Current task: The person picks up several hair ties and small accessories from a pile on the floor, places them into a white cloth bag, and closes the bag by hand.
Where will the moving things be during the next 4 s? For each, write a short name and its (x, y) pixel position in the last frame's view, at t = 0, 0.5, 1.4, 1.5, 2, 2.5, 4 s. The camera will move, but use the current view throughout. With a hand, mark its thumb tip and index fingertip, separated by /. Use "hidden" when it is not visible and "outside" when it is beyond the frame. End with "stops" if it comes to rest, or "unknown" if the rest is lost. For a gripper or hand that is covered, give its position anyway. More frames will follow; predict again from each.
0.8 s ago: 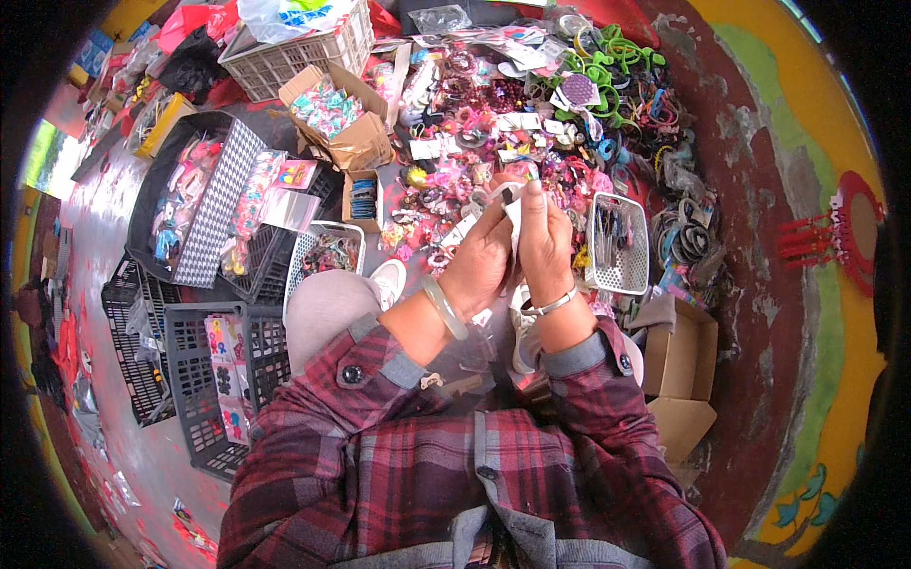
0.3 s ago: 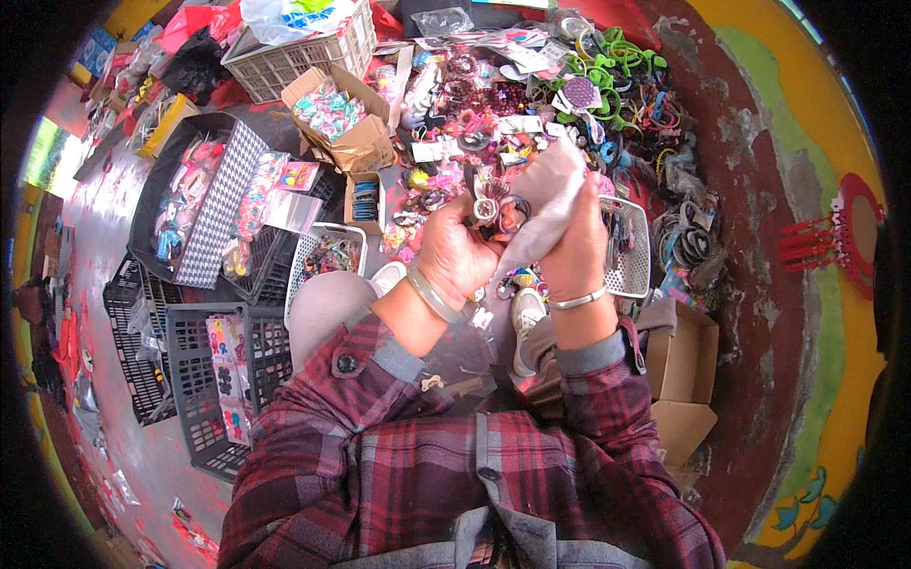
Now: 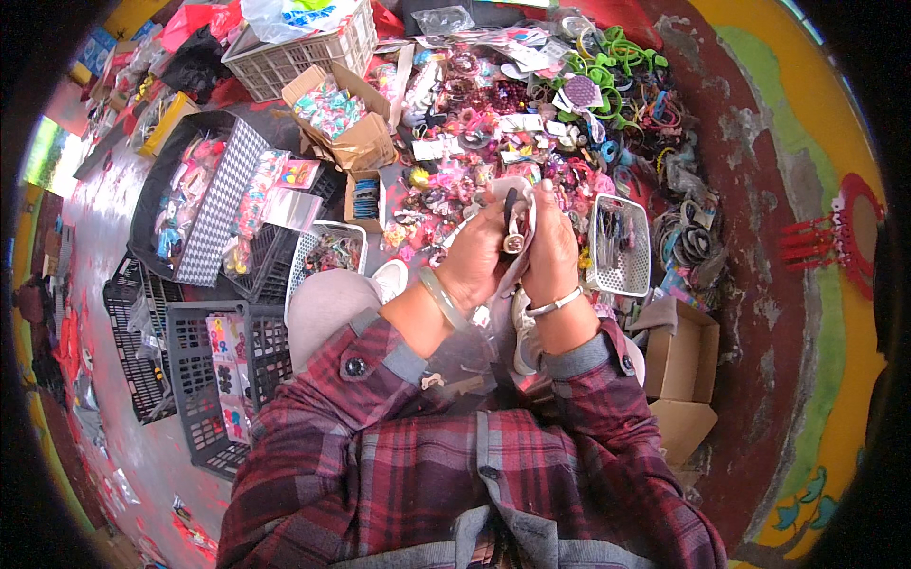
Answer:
white cloth: (518, 245) (494, 214) (543, 233) (539, 236) (537, 236) (560, 195) (545, 224)
bunch of black and white hair ties: (515, 225) (524, 218) (540, 207) (539, 208) (527, 193) (547, 208) (526, 227)
left hand: (506, 206)/(526, 202) (500, 200)/(521, 200) (515, 193)/(536, 191) (516, 199)/(524, 186) (533, 224)/(522, 177) (545, 243)/(552, 197) (535, 227)/(547, 204)
right hand: (547, 185)/(506, 189) (511, 197)/(498, 177) (565, 182)/(537, 184) (575, 179)/(537, 172) (562, 177)/(519, 166) (592, 175)/(541, 147) (575, 178)/(540, 159)

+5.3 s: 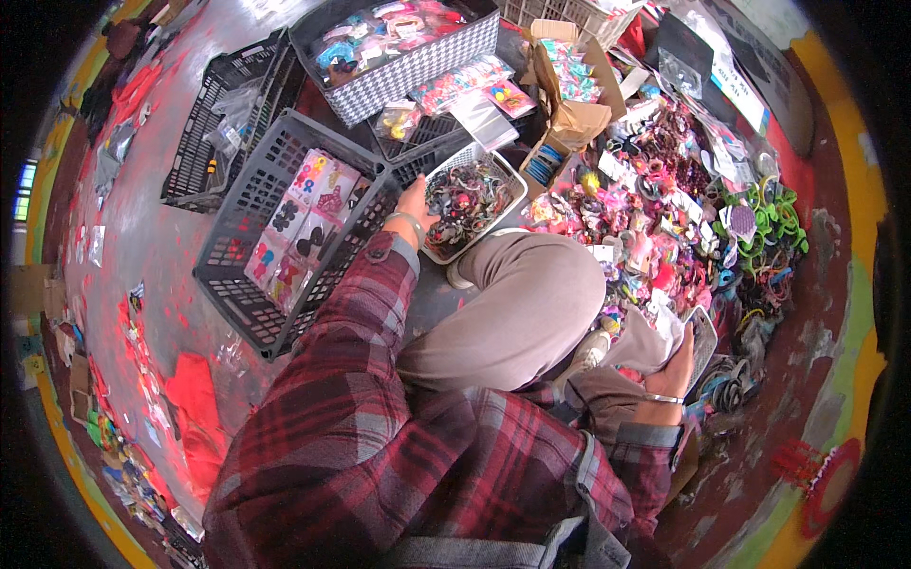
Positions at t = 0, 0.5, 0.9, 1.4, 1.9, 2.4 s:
white cloth: (648, 339) (713, 537) outside (583, 546) hidden hidden
left hand: (425, 175)/(425, 186) (447, 218)/(455, 226) (476, 196)/(479, 204) (496, 179)/(496, 181) (593, 137)/(596, 141) outside
right hand: (689, 327)/(670, 313) (731, 548)/(727, 537) outside (641, 550)/(641, 542) (688, 423)/(686, 414) (665, 227)/(672, 210)

